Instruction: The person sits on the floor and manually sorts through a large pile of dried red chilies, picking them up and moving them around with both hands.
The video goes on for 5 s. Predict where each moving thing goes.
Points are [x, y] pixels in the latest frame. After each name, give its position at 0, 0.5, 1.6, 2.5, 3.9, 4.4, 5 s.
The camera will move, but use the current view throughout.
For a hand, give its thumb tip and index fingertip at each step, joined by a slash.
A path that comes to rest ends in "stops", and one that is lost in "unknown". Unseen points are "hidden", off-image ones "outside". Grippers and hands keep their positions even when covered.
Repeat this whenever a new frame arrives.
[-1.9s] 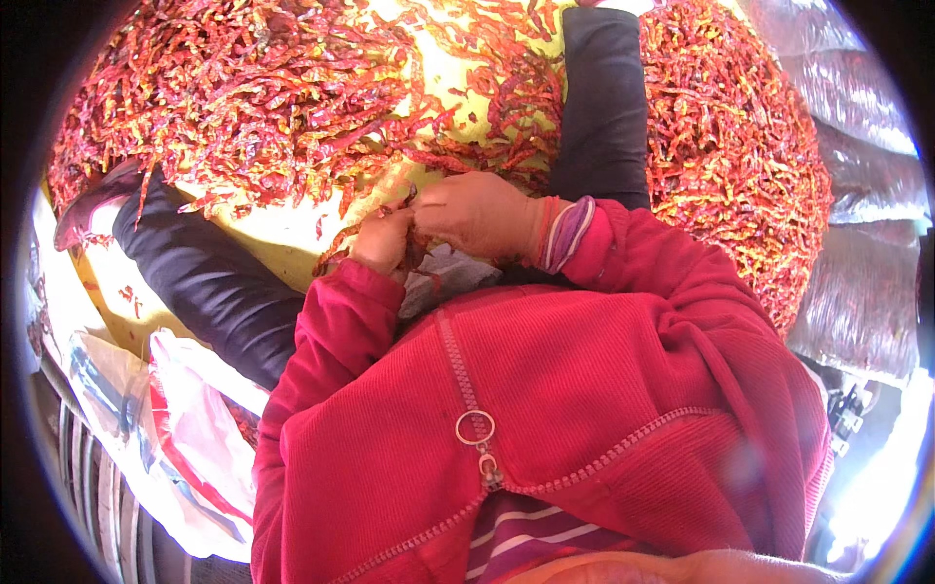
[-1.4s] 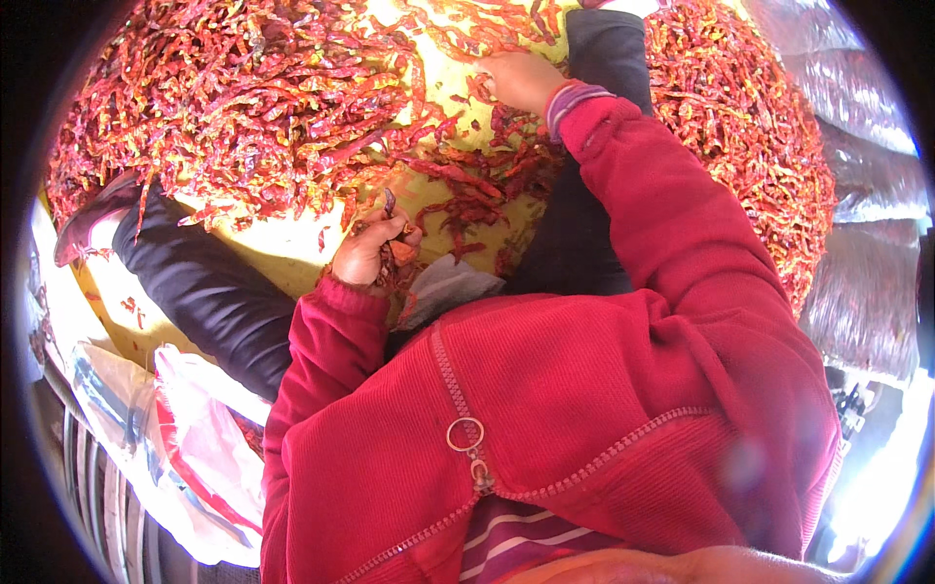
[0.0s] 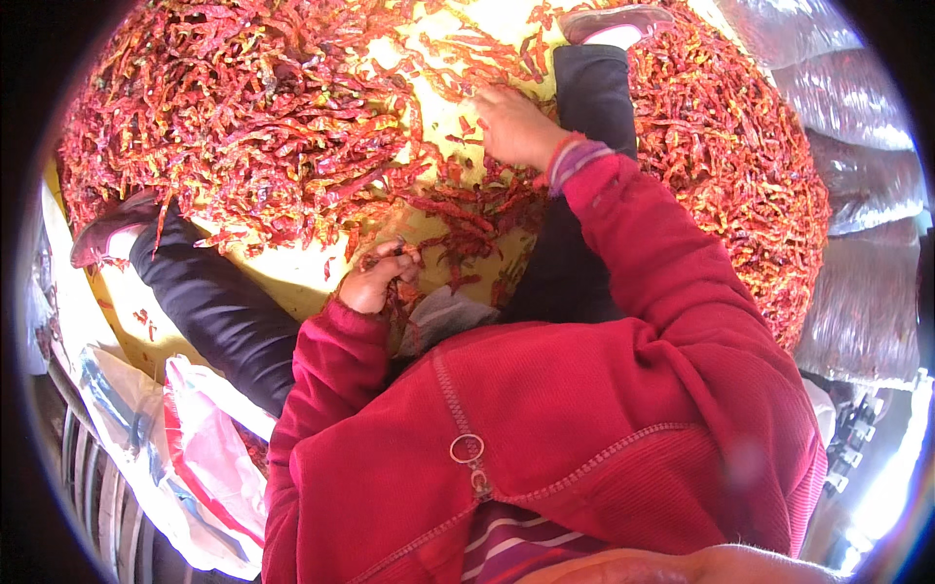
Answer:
left hand: [405, 262]/[416, 258] [384, 256]/[398, 251] [400, 237]/[415, 223] [411, 257]/[416, 255] [391, 250]/[405, 238] [385, 237]/[393, 247] [386, 240]/[394, 246]
right hand: [485, 134]/[470, 114] [491, 84]/[489, 80] [412, 200]/[414, 207] [406, 218]/[401, 214] [409, 231]/[409, 229] [445, 142]/[435, 135] [519, 125]/[507, 115]

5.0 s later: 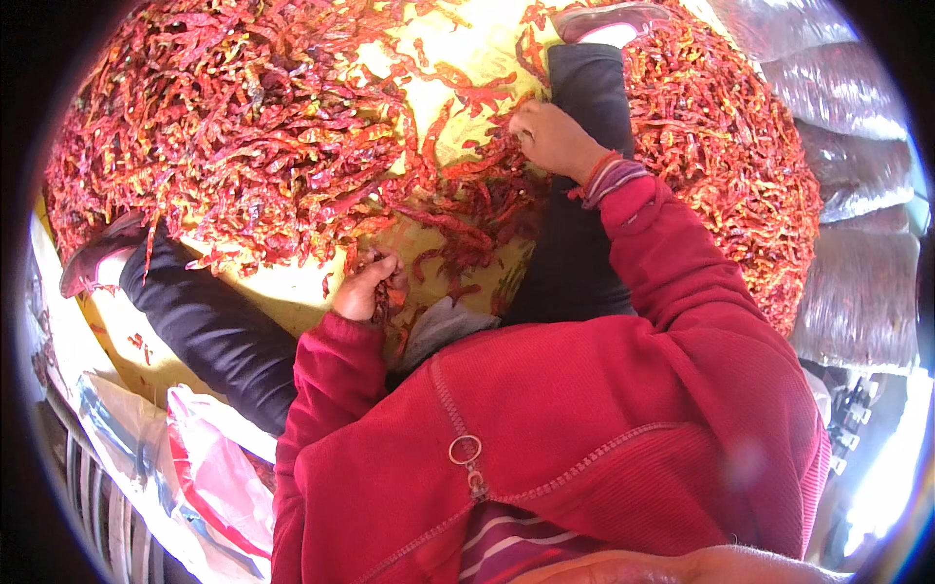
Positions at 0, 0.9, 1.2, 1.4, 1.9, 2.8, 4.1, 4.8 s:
handful of dried red chilies: [386, 292] [365, 319] [355, 325] [351, 315] [359, 310] [369, 287] [364, 303] [370, 298]
left hand: [390, 258]/[397, 264] [360, 284]/[367, 285] [348, 289]/[360, 290] [344, 283]/[360, 291] [352, 269]/[367, 280] [362, 253]/[376, 247] [352, 272]/[367, 269] [359, 263]/[359, 243]
right hand: [521, 135]/[508, 124] [548, 232]/[538, 213] [494, 182]/[498, 172] [395, 94]/[408, 79] [413, 88]/[415, 92] [363, 242]/[362, 252] [409, 155]/[394, 179] [379, 254]/[351, 225]

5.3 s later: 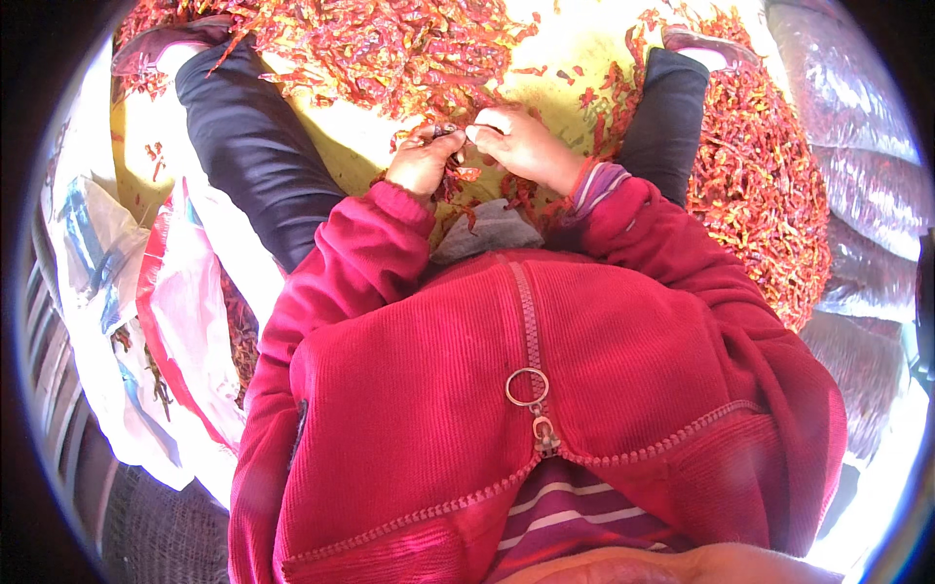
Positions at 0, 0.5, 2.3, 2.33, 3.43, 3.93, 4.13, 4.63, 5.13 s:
handful of dried red chilies: [453, 166] [462, 187] [446, 188] [445, 188] [445, 187] [449, 176] [449, 180] [451, 172] [454, 188]
left hand: [458, 131]/[463, 136] [465, 148]/[472, 155] [452, 157]/[463, 159] [453, 158]/[463, 161] [456, 145]/[459, 159] [458, 138]/[470, 143] [458, 144]/[467, 149] [453, 138]/[463, 122] [463, 153]/[470, 150]
right hand: [473, 133]/[477, 139] [483, 164]/[488, 167] [540, 144]/[525, 134] [535, 133]/[522, 123] [532, 96]/[533, 90] [478, 133]/[477, 134] [463, 95]/[457, 79] [489, 114]/[483, 108] [491, 137]/[486, 135]

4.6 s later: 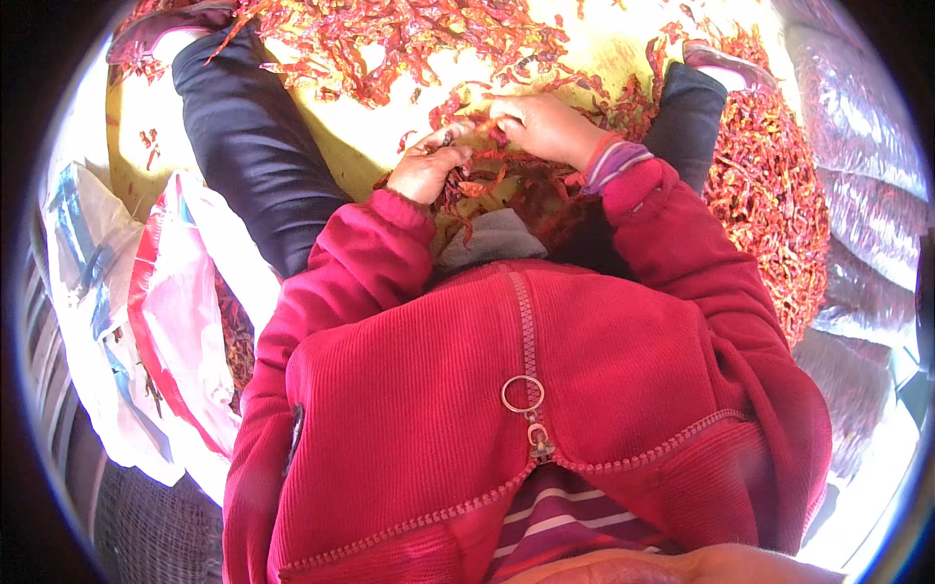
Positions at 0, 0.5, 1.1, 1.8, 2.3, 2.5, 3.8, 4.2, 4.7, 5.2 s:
left hand: [466, 148]/[477, 131] [474, 162]/[480, 160] [468, 147]/[476, 153] [451, 133]/[455, 133] [458, 138]/[464, 145] [463, 136]/[477, 130] [466, 145]/[465, 155] stops
right hand: [505, 124]/[499, 116] [506, 150]/[500, 147] [466, 102]/[441, 91] [473, 134]/[469, 130] [481, 92]/[476, 81] [472, 141]/[478, 138] [574, 56]/[571, 43] [556, 53]/[557, 31] [449, 52]/[456, 7] [539, 103]/[536, 78]

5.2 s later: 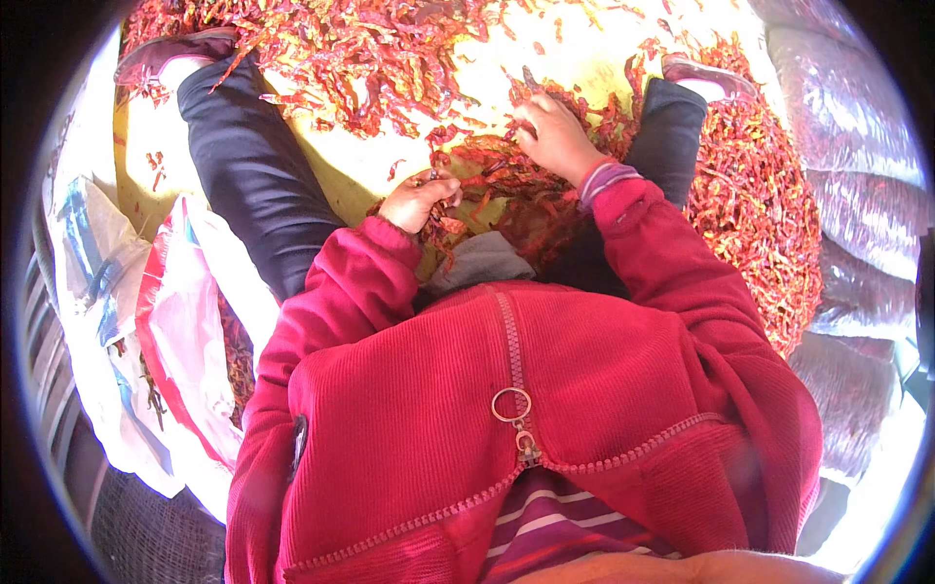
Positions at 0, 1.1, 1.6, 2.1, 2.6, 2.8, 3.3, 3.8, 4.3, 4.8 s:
handful of dried red chilies: [443, 219] [443, 215] [443, 202] [449, 203] [443, 206] [451, 202] [452, 206] [446, 223] [456, 220] [445, 210]
left hand: [452, 180]/[456, 186] [453, 179]/[453, 187] [452, 164]/[460, 156] [453, 162]/[464, 160] [446, 173]/[457, 168] [449, 171]/[462, 166] [460, 178]/[468, 178] [460, 194]/[470, 191] [468, 194]/[482, 189] [457, 173]/[468, 167]
right hand: [521, 129]/[517, 105] [496, 112]/[500, 103] [480, 163]/[477, 167] [469, 179]/[473, 175] [445, 169]/[454, 160] [450, 169]/[457, 162] [443, 59]/[449, 28] [515, 147]/[505, 131] [434, 98]/[443, 89] [496, 127]/[497, 123]

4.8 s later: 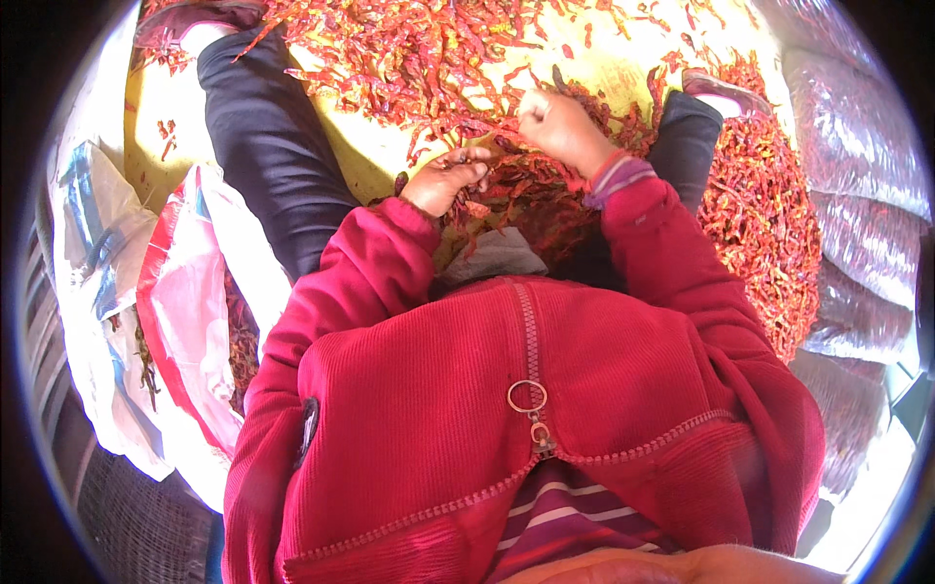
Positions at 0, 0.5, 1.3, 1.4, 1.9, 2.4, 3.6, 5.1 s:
handful of dried red chilies: [466, 201] [470, 189] [464, 197] [467, 201] [466, 243] [461, 232] [484, 210] [483, 208]
left hand: [481, 165]/[493, 161] [469, 150]/[477, 152] [464, 156]/[477, 159] [465, 161]/[479, 161] [489, 214]/[496, 216] [475, 198]/[475, 198] [493, 171]/[507, 168] [484, 173]/[489, 172]
right hand: [523, 123]/[524, 120] [451, 98]/[453, 90] [480, 161]/[481, 159] [481, 172]/[481, 169] [506, 206]/[505, 198] [533, 232]/[527, 219] [520, 169]/[519, 167] [531, 183]/[521, 168]

